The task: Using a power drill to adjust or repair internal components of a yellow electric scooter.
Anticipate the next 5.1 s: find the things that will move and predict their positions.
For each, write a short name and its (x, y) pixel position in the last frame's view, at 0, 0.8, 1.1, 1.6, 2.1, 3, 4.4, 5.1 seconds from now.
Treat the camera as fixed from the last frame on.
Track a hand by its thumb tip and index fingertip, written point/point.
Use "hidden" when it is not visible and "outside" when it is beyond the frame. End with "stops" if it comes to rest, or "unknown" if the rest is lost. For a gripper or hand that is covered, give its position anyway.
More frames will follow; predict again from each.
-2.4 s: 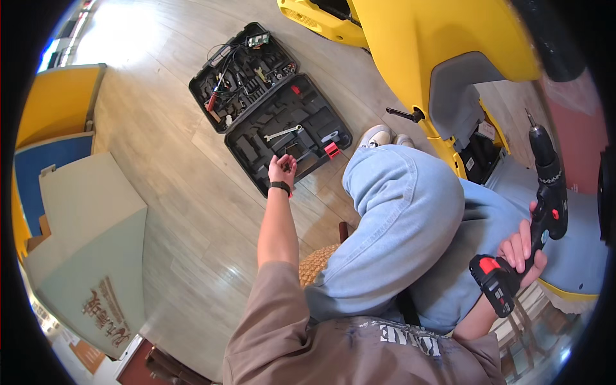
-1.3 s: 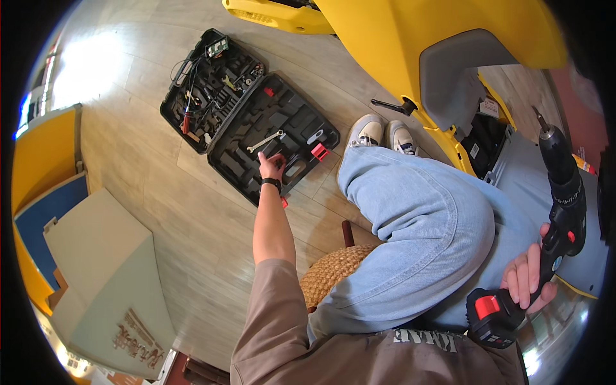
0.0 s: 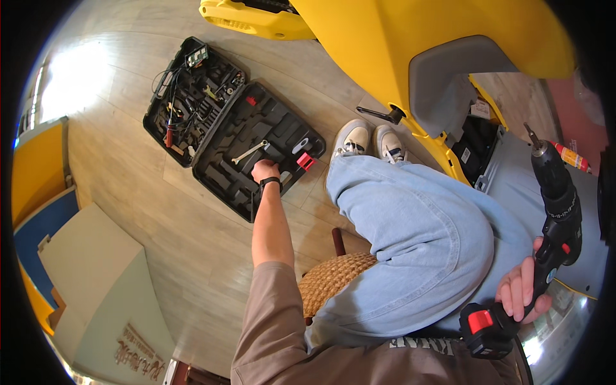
black cordless power drill: (558, 239) (555, 235) (552, 228) (529, 236) (523, 225) (511, 234) (594, 183) (596, 182)
left hand: (277, 164)/(271, 163) (269, 157)/(273, 158) (260, 158)/(266, 161) (262, 171)/(267, 188) (275, 179)/(281, 181) (258, 248)/(262, 234) (590, 201)/(587, 204) (590, 195)/(588, 208)
right hand: (536, 300)/(538, 228) (536, 293)/(533, 224) (535, 291)/(530, 220) (501, 295)/(489, 278) (486, 279)/(480, 256) (475, 260)/(502, 237) unknown

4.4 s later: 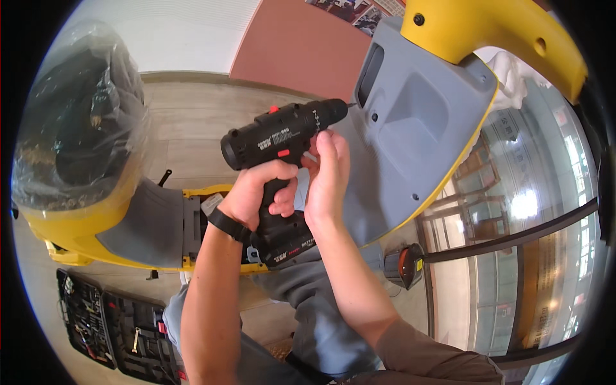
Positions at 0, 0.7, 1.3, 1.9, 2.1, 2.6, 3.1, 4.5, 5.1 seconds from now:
black cordless power drill: (279, 149) (272, 150) (279, 157) (284, 154) (284, 146) (287, 138) (291, 139) (284, 132) (284, 154)
left hand: (291, 167)/(300, 172) (268, 174)/(299, 174) (291, 193)/(298, 185) (284, 191)/(292, 188) (283, 181)/(285, 183) (282, 170)/(277, 177) (281, 173)/(280, 172) (278, 169)/(298, 156) (301, 179)/(300, 163)
right hand: (326, 133)/(313, 134) (307, 144)/(302, 151) (289, 168)/(297, 131) (288, 173)/(298, 129) (287, 161)/(297, 127) (287, 155)/(298, 125) (291, 152)/(301, 124) (378, 133)/(358, 110) (344, 154)/(340, 152)

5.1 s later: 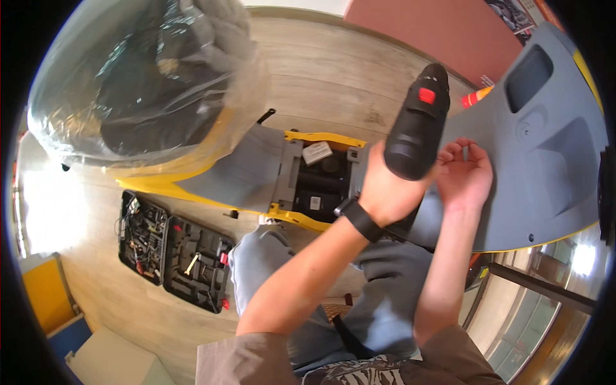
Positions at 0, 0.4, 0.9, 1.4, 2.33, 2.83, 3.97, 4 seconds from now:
black cordless power drill: (418, 130) (443, 169) (462, 174) (460, 173) (466, 159) (456, 159) (465, 171) (463, 170)
left hand: (430, 166)/(433, 147) (449, 196)/(420, 143) (434, 209)/(421, 179) (435, 212)/(420, 186) (447, 201)/(429, 176) (444, 198)/(424, 177) (447, 207)/(430, 186) (447, 207)/(431, 185)
right hand: (472, 145)/(469, 141) (448, 136)/(436, 132) (326, 177)/(318, 174) (320, 170)/(319, 160) (339, 168)/(335, 168) (337, 166)/(328, 168) (325, 173)/(327, 165) (327, 174)/(327, 167)

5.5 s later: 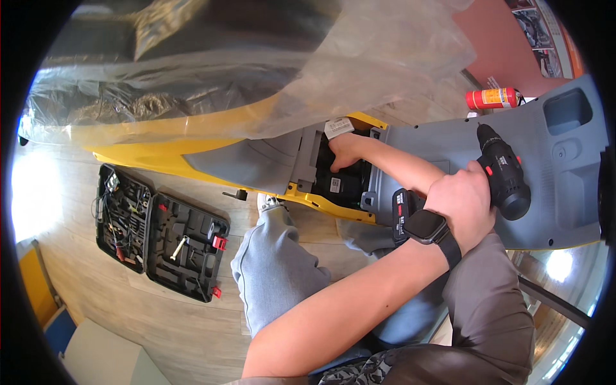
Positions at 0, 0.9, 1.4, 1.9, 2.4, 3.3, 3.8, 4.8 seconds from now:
right hand: (334, 172)/(340, 159) (342, 172)/(335, 146) (352, 169)/(349, 148) (352, 158)/(353, 147) (342, 154)/(336, 147) (359, 160)/(348, 152) stops

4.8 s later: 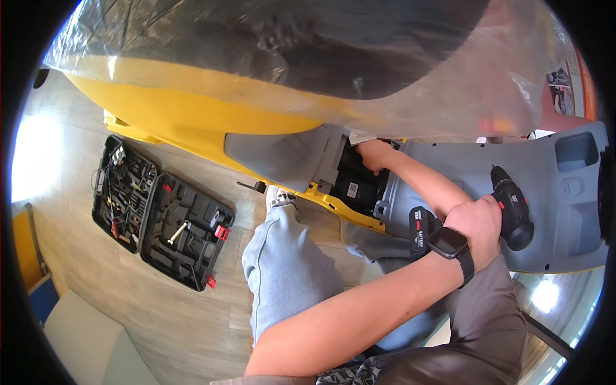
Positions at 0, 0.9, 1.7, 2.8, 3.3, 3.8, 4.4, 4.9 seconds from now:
black cordless power drill: (510, 212) (499, 220) stops
left hand: (484, 235)/(480, 216) (478, 241)/(472, 220) (474, 242)/(467, 221) (477, 245)/(470, 225) (480, 243)/(471, 225) (480, 244)/(472, 225) (481, 248)/(471, 228) (478, 246)/(468, 228)
right hand: (370, 166)/(364, 160) (343, 161)/(348, 154) (331, 164)/(344, 152) (337, 172)/(354, 158) (336, 171)/(353, 150) (337, 173)/(355, 149) (369, 152)/(368, 145) (332, 164)/(343, 155)

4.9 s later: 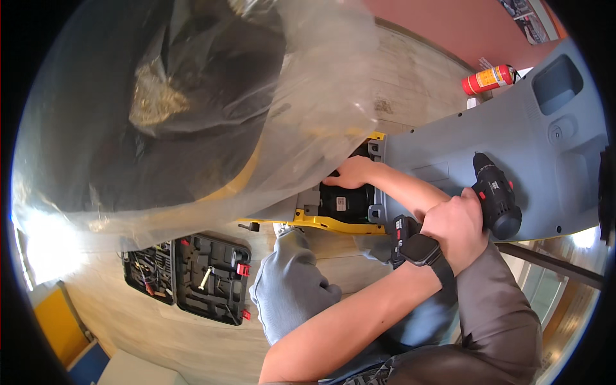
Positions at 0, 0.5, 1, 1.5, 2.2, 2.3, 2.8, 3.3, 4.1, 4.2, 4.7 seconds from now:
black cordless power drill: (494, 198) (485, 202) (336, 112) (289, 128) (279, 138) (278, 140) (275, 141) (278, 135) (285, 156) (288, 156) (282, 157)
left hand: (478, 228)/(463, 211) (465, 232)/(450, 210) (348, 150)/(346, 139) (311, 153)/(295, 135) (298, 155)/(283, 144) (298, 156)/(282, 146) (297, 159)/(280, 149) (290, 154)/(280, 143) (294, 171)/(287, 158) (297, 171)/(291, 159) (296, 176)/(293, 163)
right hand: (323, 181)/(334, 167) (322, 183)/(332, 169) (365, 180)/(362, 174) (370, 208)/(374, 203) (346, 156)/(350, 142) (339, 155)/(346, 138) (352, 148)/(350, 139) (354, 143)/(352, 137) (327, 186)/(332, 174) (329, 185)/(331, 173) (321, 187)/(332, 167)

